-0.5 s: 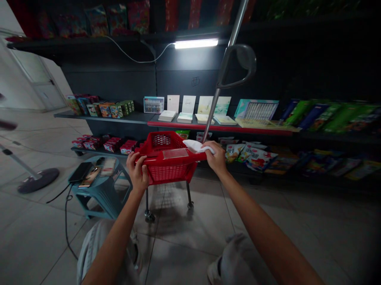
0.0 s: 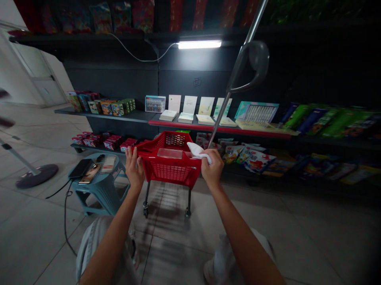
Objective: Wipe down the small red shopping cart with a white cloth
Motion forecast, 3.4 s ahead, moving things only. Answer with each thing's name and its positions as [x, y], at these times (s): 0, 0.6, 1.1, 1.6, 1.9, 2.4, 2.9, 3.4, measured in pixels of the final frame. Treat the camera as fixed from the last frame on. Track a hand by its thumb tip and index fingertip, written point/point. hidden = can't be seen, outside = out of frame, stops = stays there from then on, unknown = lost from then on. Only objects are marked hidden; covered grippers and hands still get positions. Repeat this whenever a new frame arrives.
small red shopping cart: [170, 161] [176, 161] [183, 155] [181, 159] [182, 160] [184, 159] stops
white cloth: [198, 152] [185, 154] [178, 151] [223, 103] [172, 117] [172, 151] [186, 156] [172, 158]
left hand: [140, 159]/[135, 147] [179, 174]/[176, 156] [177, 172]/[171, 153] [163, 163]/[157, 145] [160, 163]/[156, 144] [160, 161]/[154, 144] [152, 162]/[152, 143] [171, 162]/[172, 153]
right hand: [205, 157]/[200, 156] [189, 165]/[184, 158] [181, 161]/[178, 156] [229, 117]/[229, 104] [178, 114]/[175, 105] [176, 152]/[172, 146] [187, 155]/[185, 148] [175, 156]/[172, 151]

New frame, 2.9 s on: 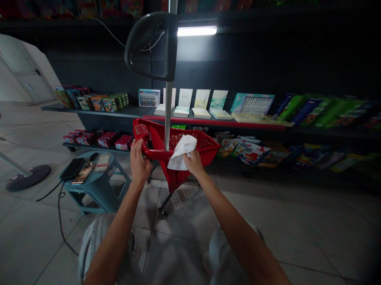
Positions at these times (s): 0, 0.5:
white cloth: [182, 152] [168, 155]
left hand: [147, 160]/[145, 140] [166, 159]/[167, 150]
right hand: [182, 152]/[181, 144] [171, 153]/[167, 148]

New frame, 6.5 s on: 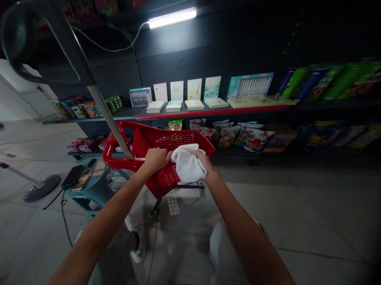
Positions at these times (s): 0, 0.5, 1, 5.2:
small red shopping cart: [167, 162] [162, 162] [161, 155] [168, 149]
white cloth: [188, 163] [175, 153] [198, 150] [160, 181]
left hand: [172, 153]/[164, 155] [162, 157]/[159, 156] [148, 161]/[147, 152] [150, 165]/[146, 158]
right hand: [190, 151]/[187, 152] [170, 160]/[170, 155] [197, 156]/[198, 149] [161, 178]/[161, 178]

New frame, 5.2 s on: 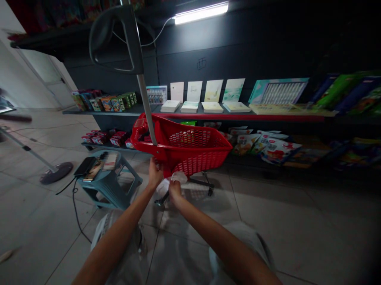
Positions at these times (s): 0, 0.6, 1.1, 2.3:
small red shopping cart: [182, 150] [180, 148] [179, 152] [174, 152]
white cloth: [170, 183] [182, 165] [214, 140] [195, 156]
left hand: [162, 165]/[159, 157] [162, 159]/[156, 157] [161, 161]/[155, 158] [142, 155]/[138, 152]
right hand: [171, 180]/[171, 180] [189, 164]/[192, 162] [205, 156]/[203, 151] [204, 163]/[199, 158]

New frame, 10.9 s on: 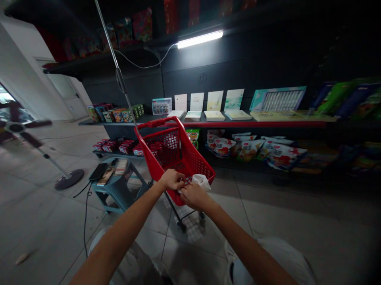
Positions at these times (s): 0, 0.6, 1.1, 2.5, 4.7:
small red shopping cart: [175, 158] [175, 156] [175, 160] [193, 157] [199, 158]
white cloth: [201, 181] [209, 173] [210, 176] [195, 191] [204, 190]
left hand: [183, 183]/[184, 183] [181, 176]/[186, 172] [170, 175]/[165, 159] [169, 172]/[174, 171] [192, 186]/[201, 184]
right hand: [181, 194]/[183, 194] [201, 179]/[200, 181] [196, 183]/[197, 185] [207, 167]/[206, 171] [207, 177]/[203, 173]

